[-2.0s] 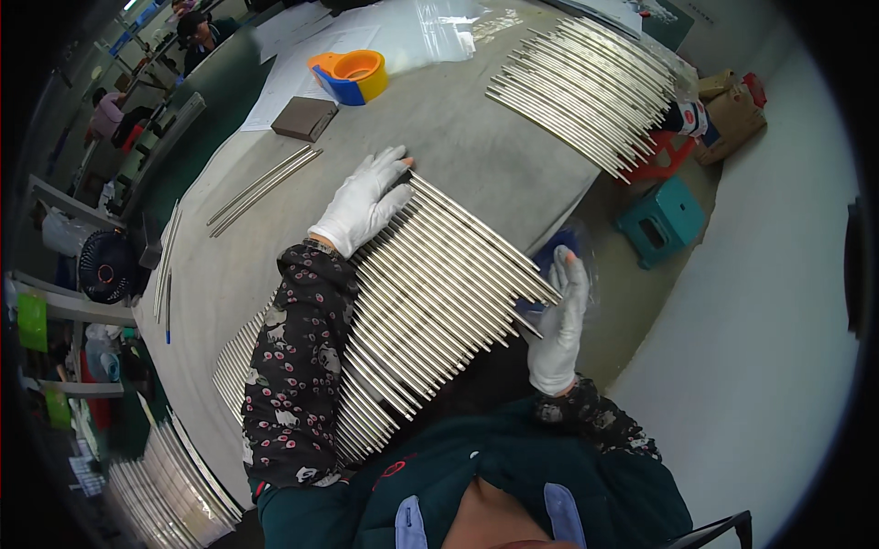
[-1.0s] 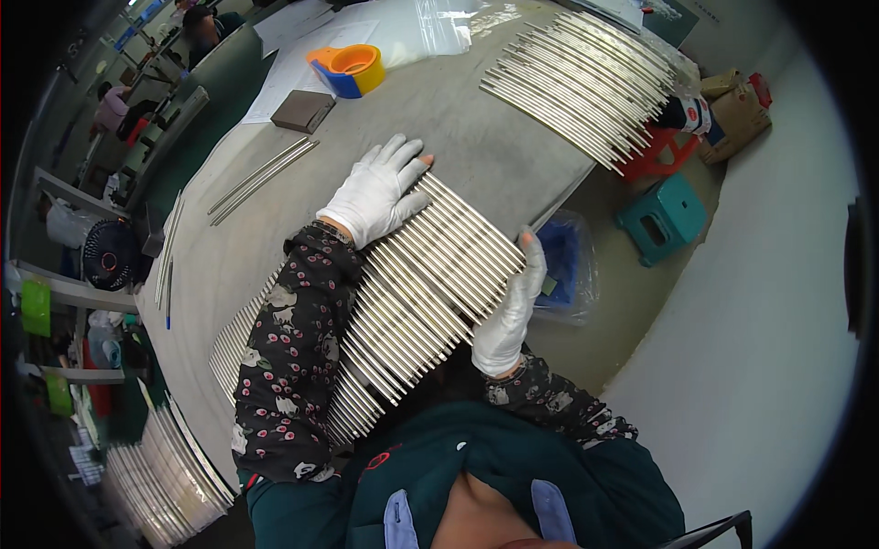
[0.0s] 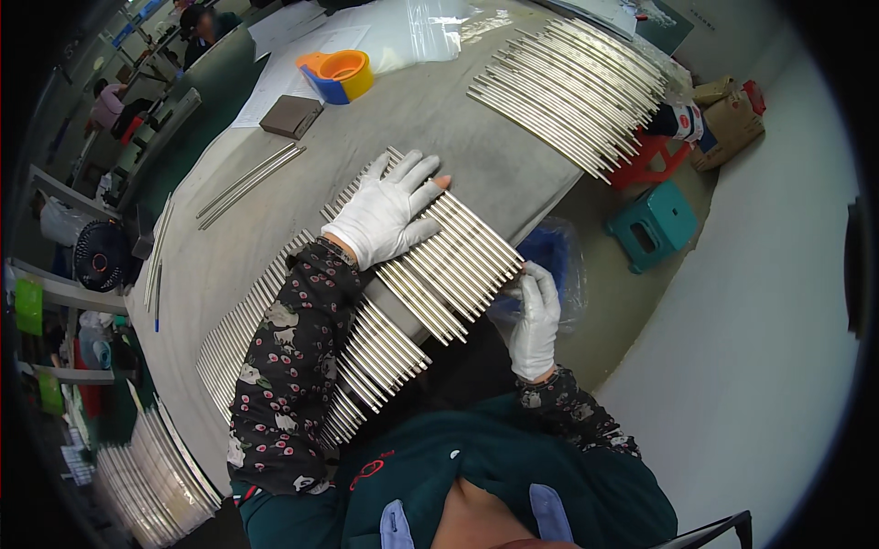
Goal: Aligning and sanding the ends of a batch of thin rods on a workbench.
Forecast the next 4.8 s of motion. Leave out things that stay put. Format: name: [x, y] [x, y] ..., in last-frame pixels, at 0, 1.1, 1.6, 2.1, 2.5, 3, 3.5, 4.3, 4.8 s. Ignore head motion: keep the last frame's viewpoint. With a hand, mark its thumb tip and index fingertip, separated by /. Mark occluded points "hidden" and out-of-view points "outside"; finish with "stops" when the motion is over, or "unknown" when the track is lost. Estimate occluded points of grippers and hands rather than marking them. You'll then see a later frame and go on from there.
brown sanding block: [291, 117] [291, 117] [291, 117] [291, 117] [291, 117] [278, 118] [402, 119] [523, 264] [508, 269]
batch of thin metal rods: [426, 258] [430, 259] [430, 257] [433, 256] [441, 257] [430, 281] [438, 255] stops
right hand: [525, 279]/[515, 267] [510, 285]/[487, 298] [515, 285]/[503, 300] [536, 283]/[526, 299] [460, 149]/[459, 152] [293, 134]/[298, 102] [419, 153]/[432, 89] [524, 298]/[516, 247] [509, 291]/[494, 247]

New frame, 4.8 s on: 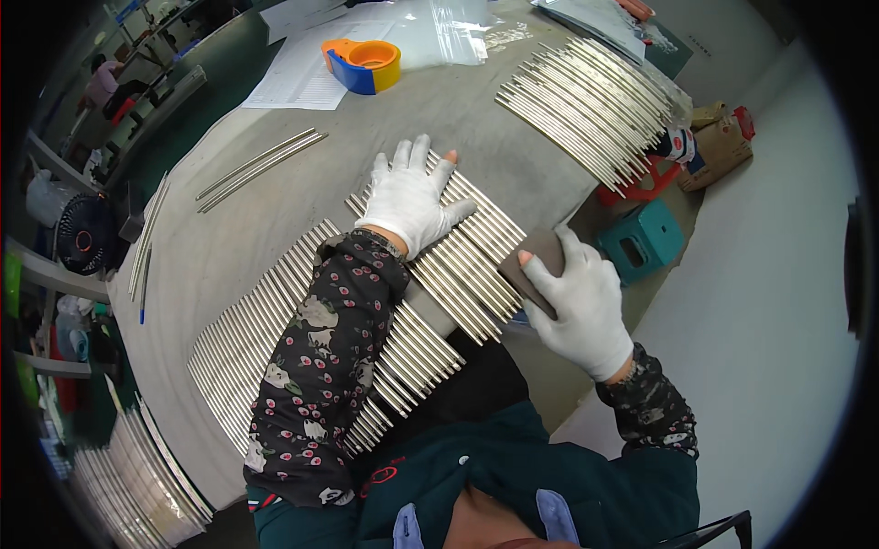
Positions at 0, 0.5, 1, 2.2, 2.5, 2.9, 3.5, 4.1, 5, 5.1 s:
brown sanding block: [537, 270] [571, 302] [570, 291] [583, 271] [521, 230] [552, 258] [566, 279] [569, 299] [532, 308] [529, 309]
right hand: [530, 294]/[520, 249] [563, 338]/[563, 295] [557, 329]/[559, 284] [574, 311]/[574, 263] [528, 274]/[522, 230] [550, 295]/[543, 251] [561, 317]/[559, 273] [558, 333]/[561, 291] [572, 295]/[583, 252] [569, 298]/[580, 254]

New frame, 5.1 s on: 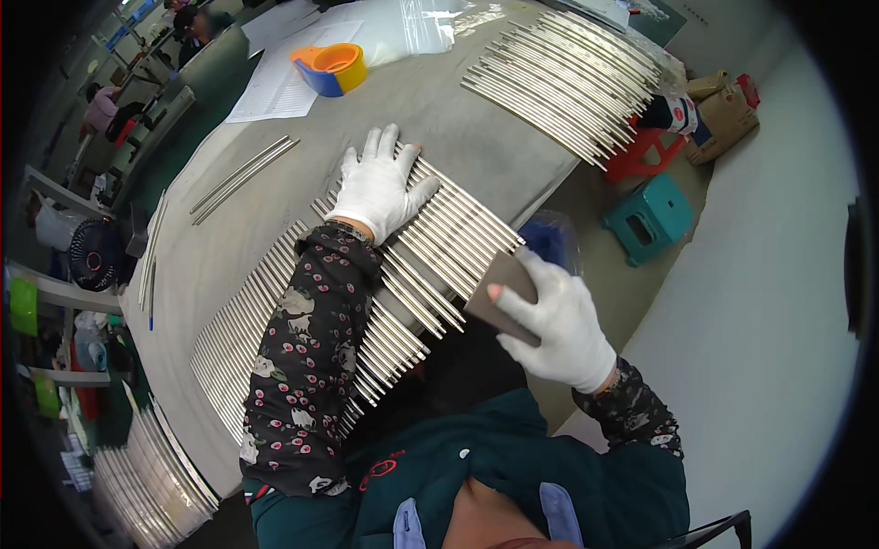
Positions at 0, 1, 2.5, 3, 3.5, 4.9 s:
brown sanding block: [504, 295] [571, 276] [519, 275] [571, 242] [531, 276] [534, 256]
batch of thin metal rods: [426, 247] [411, 234] stops
left hand: [433, 185]/[412, 147] [476, 251]/[476, 240] [488, 258]/[486, 245] [489, 261]/[488, 244] [487, 238]/[493, 203] [478, 243]/[479, 209]
right hand: [553, 282]/[559, 235] [562, 304]/[572, 261] [524, 312]/[514, 268] [563, 275]/[566, 228] [528, 314]/[524, 268] [532, 294]/[528, 249]

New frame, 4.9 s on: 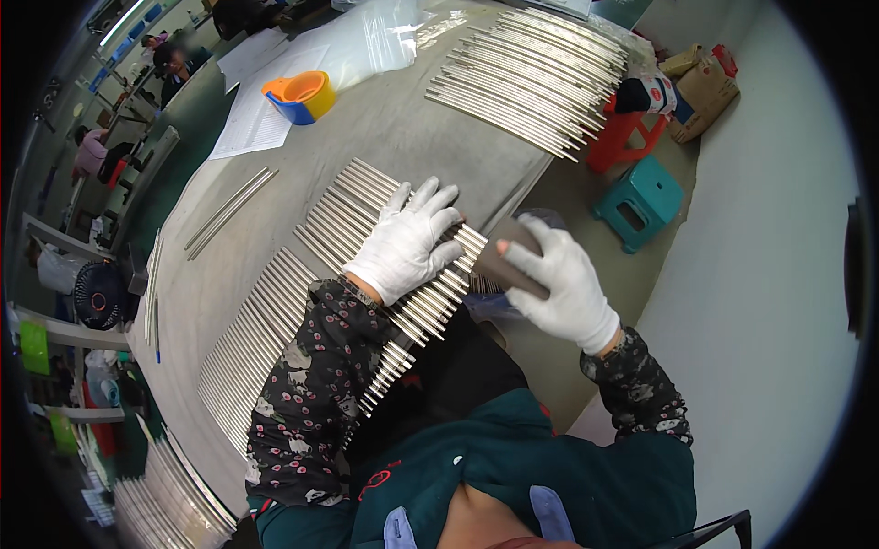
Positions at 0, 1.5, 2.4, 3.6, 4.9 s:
brown sanding block: [512, 257] [554, 251] [552, 225] [517, 264] [485, 325]
batch of thin metal rods: [385, 247] [386, 245] [385, 251] [383, 254] [367, 304]
left hand: [457, 250]/[455, 217] [462, 258]/[464, 241] [469, 258]/[473, 247] [450, 241]/[450, 220] [350, 295]/[345, 239]
right hand: [515, 294]/[504, 250] [549, 284]/[550, 235] [546, 257]/[547, 211] [519, 299]/[512, 254] [487, 357]/[476, 314]

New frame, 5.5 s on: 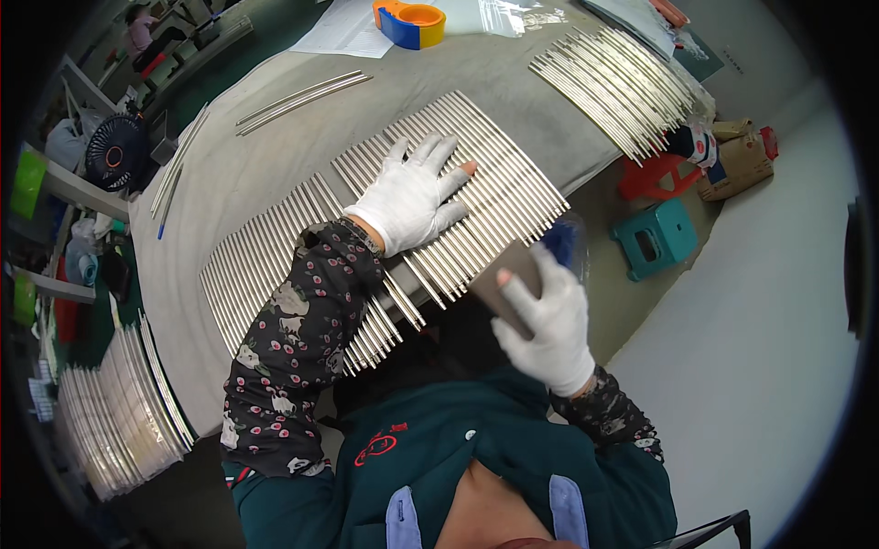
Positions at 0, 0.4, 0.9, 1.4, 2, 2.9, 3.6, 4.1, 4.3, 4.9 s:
brown sanding block: [508, 285] [571, 241] [520, 263] [480, 296] [467, 329] [465, 322] [532, 291] [533, 277] [535, 274] [540, 269]
batch of thin metal rods: [433, 240] [429, 239] [423, 238] [416, 237] [381, 242] [383, 248] [366, 255] [362, 256] [360, 253] [367, 256]
left hand: [455, 210]/[466, 164] [460, 202]/[467, 157] [469, 202]/[472, 156] [474, 200]/[474, 153] [359, 192]/[348, 149] [406, 176]/[394, 132] [346, 185]/[337, 121] [273, 297]/[263, 239] [277, 295]/[264, 239] [303, 280]/[289, 223]
right hand: [501, 322]/[502, 276] [557, 266]/[572, 222] [511, 295]/[518, 248] [478, 342]/[465, 298] [468, 365]/[459, 320] [466, 360]/[453, 313] [528, 321]/[527, 272] [530, 308]/[526, 253] unknown

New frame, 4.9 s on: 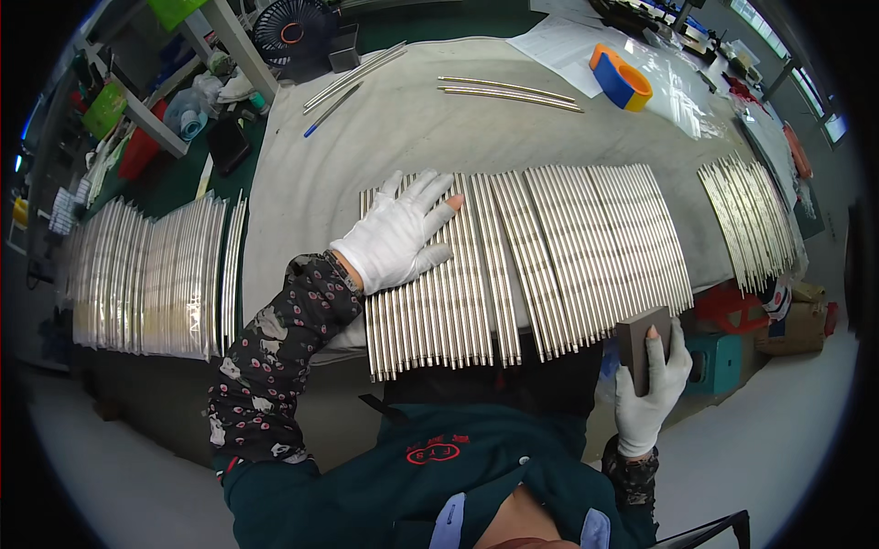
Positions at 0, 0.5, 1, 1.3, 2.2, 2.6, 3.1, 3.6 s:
brown sanding block: [644, 344] [662, 338] [700, 219] [702, 202] [699, 206] [684, 207] [686, 211] [671, 212]
batch of thin metal rods: [515, 264] [500, 248] [500, 248] [500, 248] [500, 248] [500, 248] [500, 248] [501, 257]
small bunch of thin metal rods: [232, 272] [232, 272] [232, 272] [234, 266] [241, 256] [245, 251] [237, 246] [239, 266]
left hand: [440, 252]/[456, 195] [415, 218]/[409, 159] [330, 327]/[317, 302] [261, 332]/[257, 331] [260, 305]/[258, 289] [261, 284]/[256, 266] [266, 257]/[259, 237] [411, 383]/[426, 313]
right hand: [624, 374]/[654, 328] [642, 363]/[670, 320] [702, 243]/[704, 225] [715, 227]/[713, 207] [696, 208]/[703, 200] [689, 212]/[695, 202] [685, 219]/[694, 200] [667, 223]/[680, 202]

